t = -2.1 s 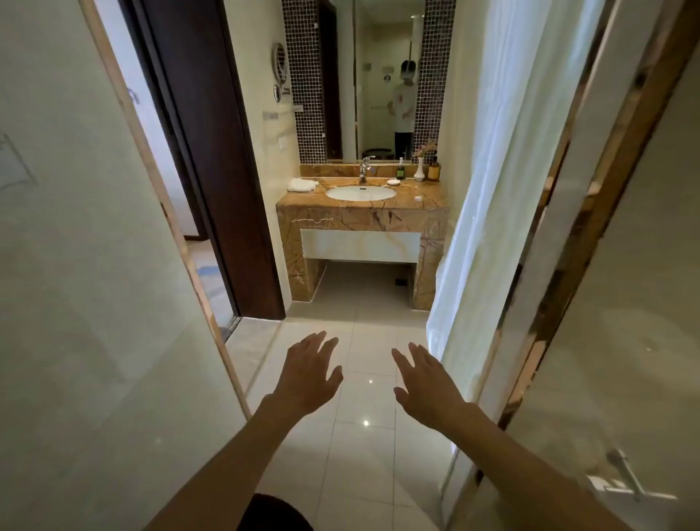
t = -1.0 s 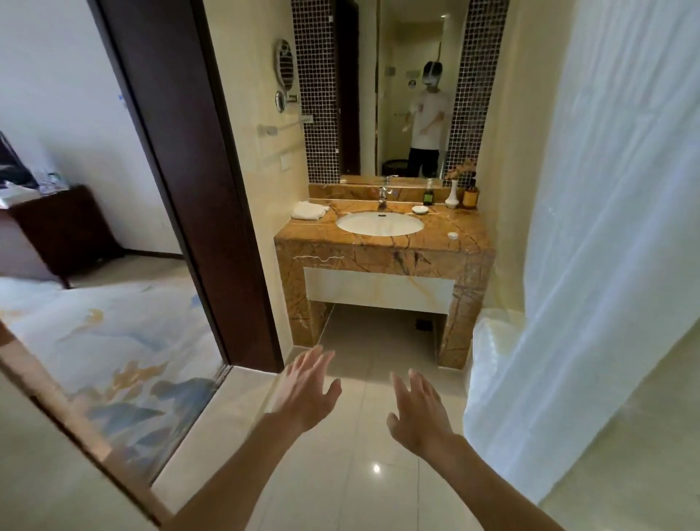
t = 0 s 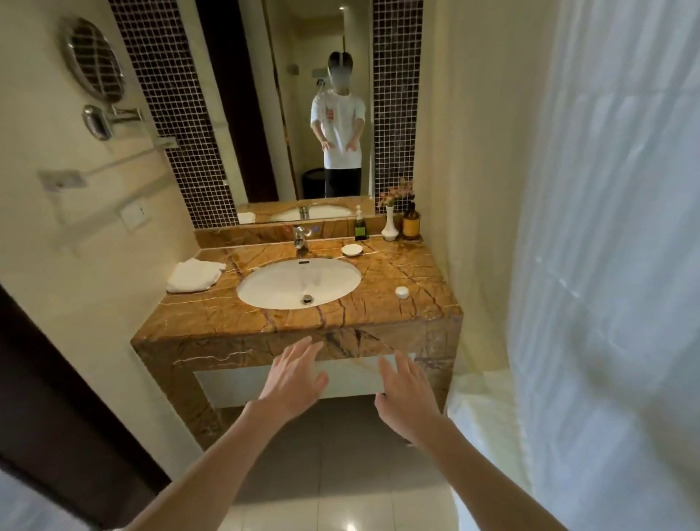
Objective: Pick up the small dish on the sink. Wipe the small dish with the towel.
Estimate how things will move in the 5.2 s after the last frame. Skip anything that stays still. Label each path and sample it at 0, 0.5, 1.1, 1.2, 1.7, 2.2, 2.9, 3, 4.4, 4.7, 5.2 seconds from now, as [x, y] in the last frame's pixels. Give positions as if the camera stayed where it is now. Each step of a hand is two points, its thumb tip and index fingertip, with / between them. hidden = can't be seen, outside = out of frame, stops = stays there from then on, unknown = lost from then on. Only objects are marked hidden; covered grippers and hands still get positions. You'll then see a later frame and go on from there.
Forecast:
small white dish: [352, 250] [352, 250] [352, 250] [352, 250] [352, 250] [352, 249] [329, 254] [328, 255] [199, 283] [184, 283] [189, 280]
left hand: [327, 369]/[320, 338] [332, 282]/[329, 267] [338, 252]/[334, 247] [338, 250]/[334, 246] [347, 247]/[344, 251] [348, 255]/[352, 256] [335, 260]/[333, 257] [332, 261]/[332, 259] [195, 284]/[194, 289] [181, 285]/[182, 286] [190, 281]/[184, 273]
right hand: [380, 388]/[381, 352] [364, 298]/[363, 277] [367, 249]/[363, 246] [365, 244]/[362, 242] [367, 243]/[364, 245] [359, 245]/[360, 246] [327, 246]/[328, 248] [327, 247]/[327, 250] [213, 264]/[218, 261] [204, 270]/[213, 270] [192, 271]/[181, 270]

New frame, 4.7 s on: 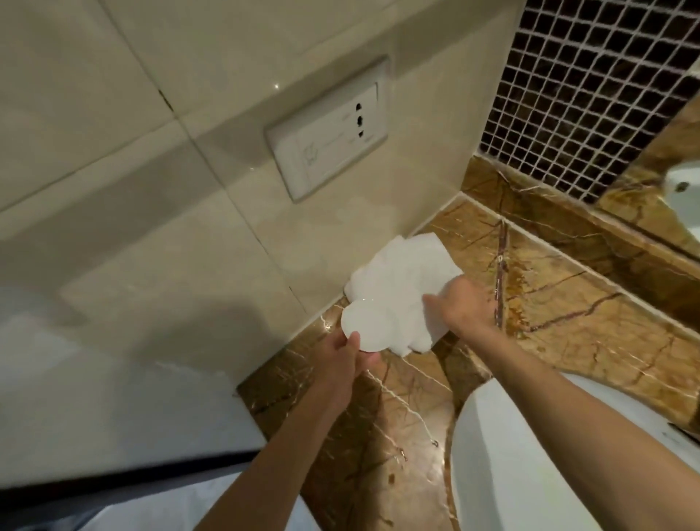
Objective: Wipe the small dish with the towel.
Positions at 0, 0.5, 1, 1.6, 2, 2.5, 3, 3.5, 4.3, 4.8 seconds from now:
small white dish: [367, 325] [374, 341] [381, 342] [386, 347] [395, 361] [397, 362] [391, 361] [389, 359] [411, 330] [403, 320]
white towel: [405, 287] [407, 293] [410, 296] [412, 298] [419, 302] [420, 302] [414, 300] [414, 300] [421, 292] [425, 295]
left hand: [358, 334]/[361, 328] [377, 341]/[375, 317] [376, 337]/[377, 320] [379, 340]/[377, 327] [385, 354]/[381, 331] [389, 356]/[389, 335] [387, 356]/[385, 336] [390, 353]/[381, 324] [416, 339]/[406, 319] [409, 331]/[398, 312]
right hand: [428, 292]/[444, 300] [391, 328]/[374, 305] [392, 328]/[380, 320] [394, 327]/[388, 321] [413, 340]/[406, 330] [403, 338]/[396, 328] [398, 340]/[392, 329] [397, 338]/[393, 310] [452, 320]/[445, 317] [457, 294]/[459, 299]

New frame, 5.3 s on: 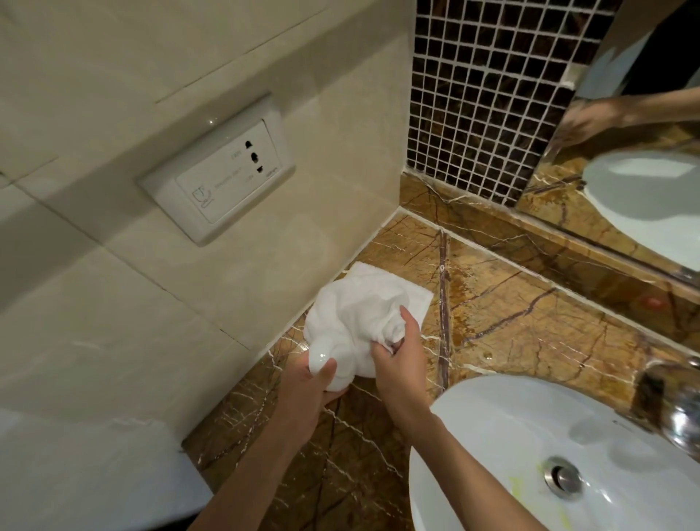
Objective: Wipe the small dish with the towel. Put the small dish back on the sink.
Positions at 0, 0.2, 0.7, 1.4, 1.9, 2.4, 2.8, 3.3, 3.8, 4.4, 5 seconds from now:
small white dish: [331, 363] [341, 360] [333, 352] [334, 349] [343, 334] [344, 342] [325, 344] [325, 362] [327, 357] [322, 355] [411, 383]
left hand: [340, 361]/[339, 348] [350, 364]/[350, 360] [343, 346]/[341, 337] [329, 335]/[347, 327] [344, 343]/[353, 325] [332, 363]/[338, 339] [320, 345]/[323, 358] [320, 369]/[324, 356] [321, 360]/[328, 351] [318, 365]/[318, 352] [394, 394]/[409, 378]
right hand: [376, 343]/[397, 302] [366, 340]/[375, 295] [369, 353]/[383, 319] [348, 360]/[370, 322] [347, 347]/[388, 313] [360, 332]/[391, 291] [339, 354]/[350, 311] [351, 357]/[356, 314] [353, 352]/[355, 311] [406, 329]/[441, 304] [420, 353]/[419, 363]

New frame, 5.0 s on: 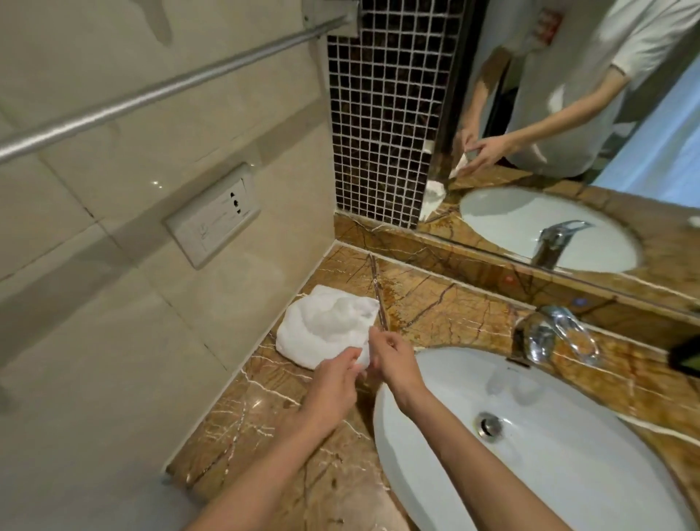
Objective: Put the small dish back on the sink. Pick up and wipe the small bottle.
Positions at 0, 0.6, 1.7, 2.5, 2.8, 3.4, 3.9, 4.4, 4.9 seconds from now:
small white dish: [366, 349] [580, 425] [697, 455] [669, 412] [660, 402] [668, 398] stops
left hand: [356, 364]/[365, 351] [555, 411]/[555, 409] [674, 447]/[693, 468] [648, 402]/[659, 415] [642, 393]/[649, 406] [650, 387]/[660, 405] outside outside outside
right hand: [369, 329]/[370, 340] [610, 441]/[595, 413] outside outside outside/[694, 403] outside outside outside outside

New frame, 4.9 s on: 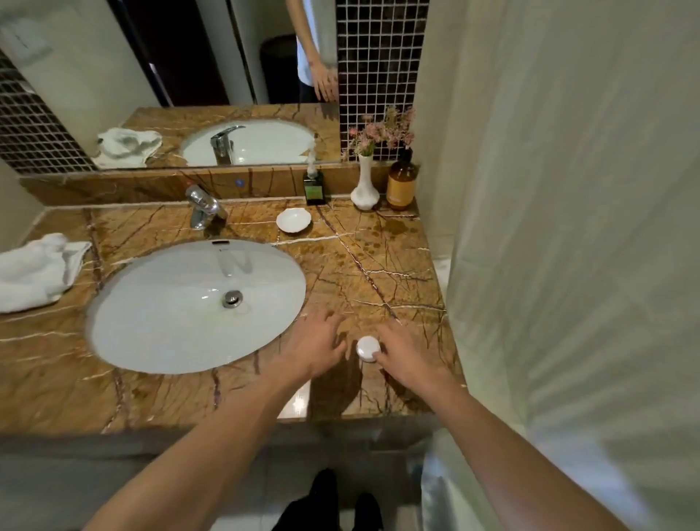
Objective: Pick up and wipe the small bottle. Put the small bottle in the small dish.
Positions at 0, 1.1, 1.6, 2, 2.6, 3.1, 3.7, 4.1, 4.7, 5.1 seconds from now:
small round white container piece: [369, 348] [396, 351] [414, 361] [400, 357] [307, 301] [278, 246] [286, 220] [285, 218] [303, 216] [295, 218]
small round white container piece: hidden [369, 348] [378, 352] [367, 345] [269, 291] [243, 239] [242, 236] [266, 225] [296, 215] [291, 215]
left hand: [347, 336]/[344, 313] [367, 357]/[368, 334] [375, 358]/[380, 340] [368, 354]/[372, 333] [275, 301]/[267, 282] [246, 247]/[243, 241] [246, 243]/[246, 233] [270, 233]/[267, 227] [299, 225]/[298, 211] [290, 220]/[289, 208]
right hand: [373, 352]/[370, 324] [394, 359]/[394, 331] [412, 371]/[417, 334] [404, 365]/[398, 340] [307, 303]/[303, 287] [279, 249]/[279, 239] [284, 221]/[288, 214] [288, 219]/[288, 210] [310, 220]/[308, 205] [304, 216]/[305, 210]

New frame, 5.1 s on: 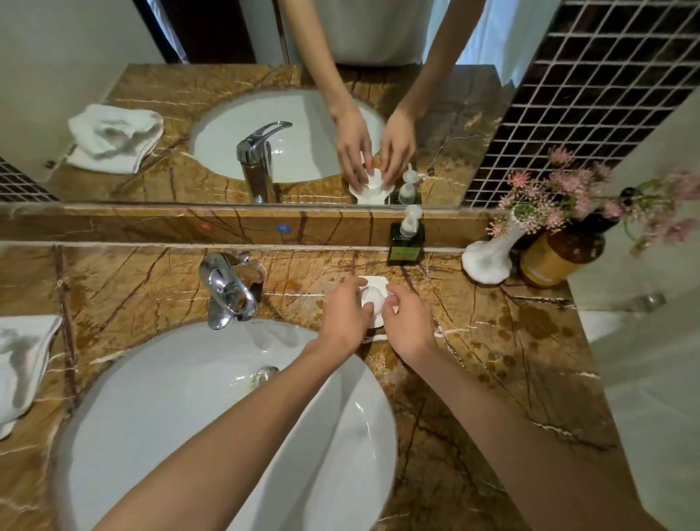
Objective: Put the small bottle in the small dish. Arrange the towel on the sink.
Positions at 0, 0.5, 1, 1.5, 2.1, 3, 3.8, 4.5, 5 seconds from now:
white towel: [22, 367] [22, 367] [22, 367] [22, 367] [22, 367] [22, 367] [22, 367] [25, 381] [7, 379]
small round white container piece: [376, 303] [386, 308] [388, 309] [390, 309] [376, 311] hidden hidden hidden hidden
left hand: [367, 303]/[363, 279] [366, 304]/[367, 283] [369, 306]/[366, 281] [369, 305]/[365, 283] [329, 363]/[328, 337] outside outside outside outside
right hand: [391, 301]/[389, 283] [381, 308]/[383, 288] [381, 311]/[384, 287] [382, 311]/[383, 289] [349, 356]/[348, 326] outside/[50, 478] outside outside outside

